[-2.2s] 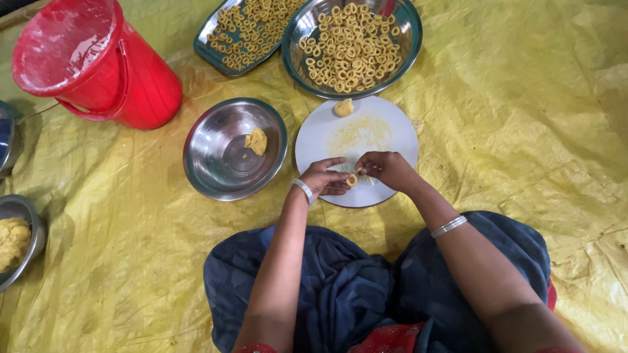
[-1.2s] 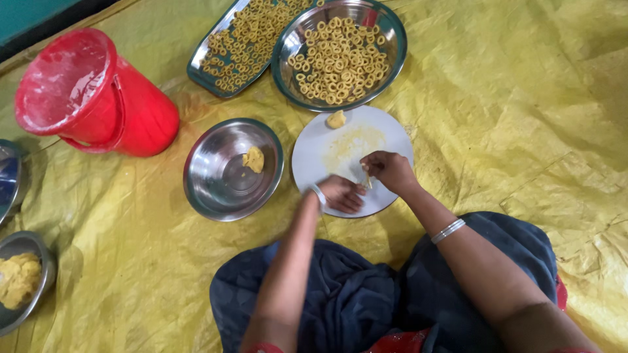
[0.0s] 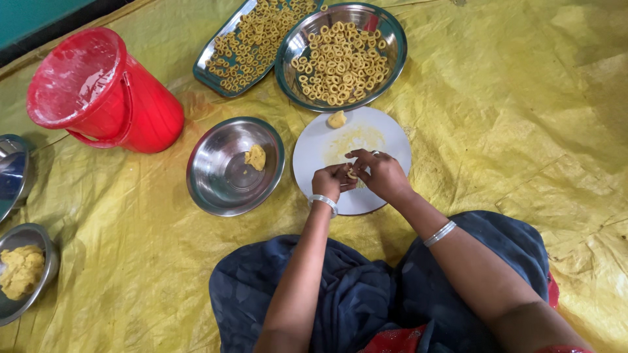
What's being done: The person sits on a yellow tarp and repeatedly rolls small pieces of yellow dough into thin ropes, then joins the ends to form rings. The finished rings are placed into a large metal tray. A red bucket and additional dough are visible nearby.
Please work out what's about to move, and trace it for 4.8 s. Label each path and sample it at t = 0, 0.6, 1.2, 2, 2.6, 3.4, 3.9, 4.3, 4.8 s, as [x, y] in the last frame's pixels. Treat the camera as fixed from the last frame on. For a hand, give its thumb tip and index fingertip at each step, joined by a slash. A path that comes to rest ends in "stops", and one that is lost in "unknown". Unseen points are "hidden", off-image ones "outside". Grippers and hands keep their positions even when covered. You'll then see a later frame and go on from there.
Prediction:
small yellow dough lump: [337, 120] [337, 120] [337, 120] [351, 143] [351, 162] [316, 134] [325, 124] stops
thick yellow dough rope: hidden hidden hidden hidden hidden [366, 158] [377, 151] hidden hidden
left hand: [346, 166]/[350, 167] [349, 174]/[339, 159] [337, 112]/[329, 100] [355, 149]/[343, 131] [356, 161]/[353, 161] [320, 136]/[318, 127] [337, 144]/[317, 111] [333, 206]/[318, 158] [328, 178]/[324, 155]
right hand: [357, 171]/[349, 155] [354, 171]/[350, 160] [381, 152]/[382, 143] [369, 159]/[378, 126] [351, 183]/[355, 152] [364, 158]/[361, 154] [375, 153]/[375, 148] [342, 191]/[362, 156] [334, 171]/[352, 136]

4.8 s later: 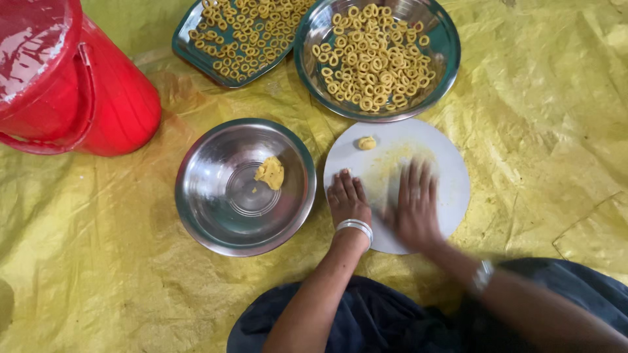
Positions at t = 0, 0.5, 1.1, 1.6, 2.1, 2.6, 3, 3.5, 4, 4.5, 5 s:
thick yellow dough rope: hidden hidden [399, 206] [412, 200] [413, 199] [373, 198] [383, 197] [394, 195] [406, 193] [407, 205] [409, 217]
left hand: [359, 209]/[353, 179] [341, 179]/[343, 171] [361, 180]/[359, 170] [380, 186]/[384, 179] [376, 195]/[367, 184] [352, 185]/[357, 175] [347, 187]/[344, 163] [354, 204]/[348, 165] [354, 205]/[346, 165] [348, 203]/[344, 167] [347, 203]/[345, 165]
right hand: [380, 207]/[408, 168] [386, 210]/[409, 175] [400, 213]/[393, 191] [407, 205]/[407, 187] [407, 205]/[407, 189] [380, 201]/[370, 175] [383, 219]/[397, 186] [378, 201]/[371, 195] [418, 197]/[421, 194] [395, 153]/[434, 126] [378, 260]/[392, 213]

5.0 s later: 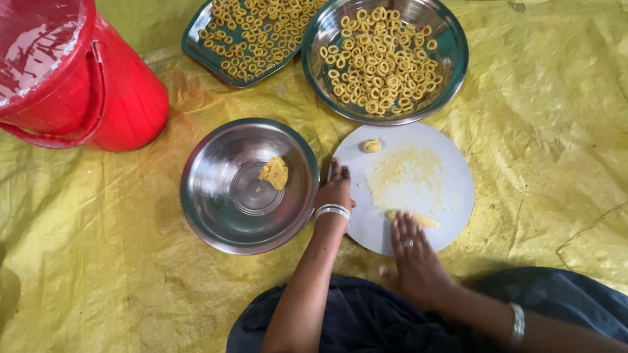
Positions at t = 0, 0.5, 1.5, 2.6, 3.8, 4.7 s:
thick yellow dough rope: [410, 219] [411, 199] [412, 161] [420, 167] hidden [433, 163]
right hand: [377, 262]/[392, 214] [382, 207]/[399, 164] [405, 162]/[427, 131] [415, 172]/[418, 162] [402, 162]/[424, 128] [392, 140]/[426, 105]

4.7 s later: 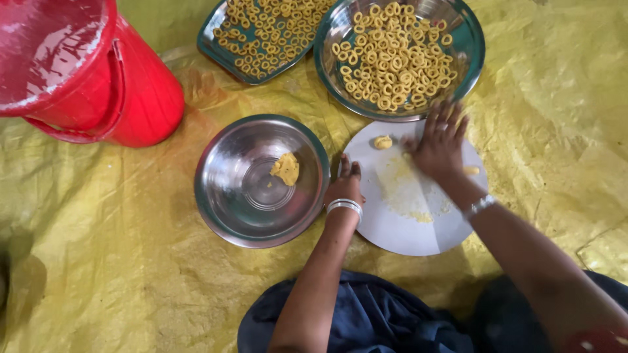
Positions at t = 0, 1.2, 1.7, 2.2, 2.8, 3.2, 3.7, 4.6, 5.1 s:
thick yellow dough rope: [444, 163] [406, 174] [399, 204] [411, 213] [410, 188] [398, 180] [392, 199] [376, 168] [375, 173]
left hand: [357, 200]/[355, 162] [364, 200]/[358, 161] [363, 198]/[359, 161] [366, 179]/[366, 177] [381, 185]/[384, 175] [379, 213]/[368, 159] [381, 208]/[385, 171] [356, 168]/[355, 143] [365, 165]/[354, 131]
right hand: [401, 139]/[437, 104] [401, 181]/[420, 143] [392, 188]/[386, 173] [383, 183]/[380, 169] [457, 190]/[461, 178] [412, 159]/[446, 119] [394, 226]/[416, 179] [424, 133]/[458, 102] [404, 217]/[417, 177]

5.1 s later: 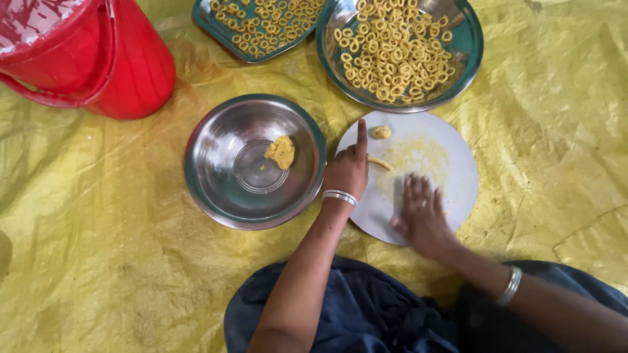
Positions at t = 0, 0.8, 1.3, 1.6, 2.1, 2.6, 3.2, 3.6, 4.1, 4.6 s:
left hand: [366, 154]/[359, 118] [373, 155]/[368, 119] [371, 151]/[368, 117] [371, 152]/[369, 118] [371, 151]/[369, 117] [372, 152]/[369, 118] [370, 152]/[368, 117] [371, 150]/[370, 117] [368, 153]/[368, 121] [409, 211]/[409, 202]
right hand: [398, 210]/[414, 171] [413, 155]/[441, 118] [430, 145]/[452, 105] [400, 213]/[409, 170] [395, 232]/[401, 185] [408, 206]/[422, 161] [406, 193]/[425, 148] [425, 164]/[457, 124] [425, 165]/[451, 132] [431, 165]/[434, 160]

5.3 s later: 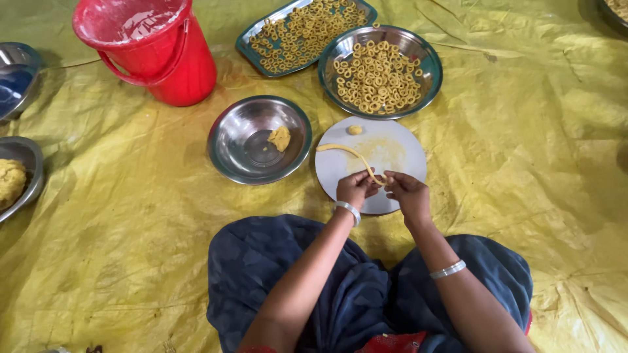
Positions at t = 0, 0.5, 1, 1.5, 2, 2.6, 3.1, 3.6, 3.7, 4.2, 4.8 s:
thin yellow dough strip: [373, 176] [376, 171] [378, 178] [379, 180] [380, 192] [394, 181] [389, 188] [388, 186] [387, 185] [398, 178] [394, 178]
small yellow dough ring: hidden hidden hidden [376, 190] [375, 199] [376, 193] [375, 197] [372, 196] [374, 199] [369, 197] [370, 104]
left hand: [370, 176]/[373, 170] [373, 180]/[374, 176] [371, 182]/[373, 178] [374, 182]/[373, 174] [375, 192]/[369, 165] [371, 187]/[375, 186] [375, 191]/[374, 179] [374, 192]/[373, 187] [376, 194]/[375, 184] [369, 194]/[368, 187] [375, 106]/[373, 92]
right hand: [388, 178]/[386, 173] [385, 183]/[387, 173] [384, 182]/[386, 173] [382, 185]/[384, 174] [384, 193]/[381, 187] [396, 181]/[390, 181] [381, 197]/[383, 185] [378, 195]/[383, 182] [379, 195]/[383, 182] [395, 185]/[395, 173] [396, 182]/[392, 176]

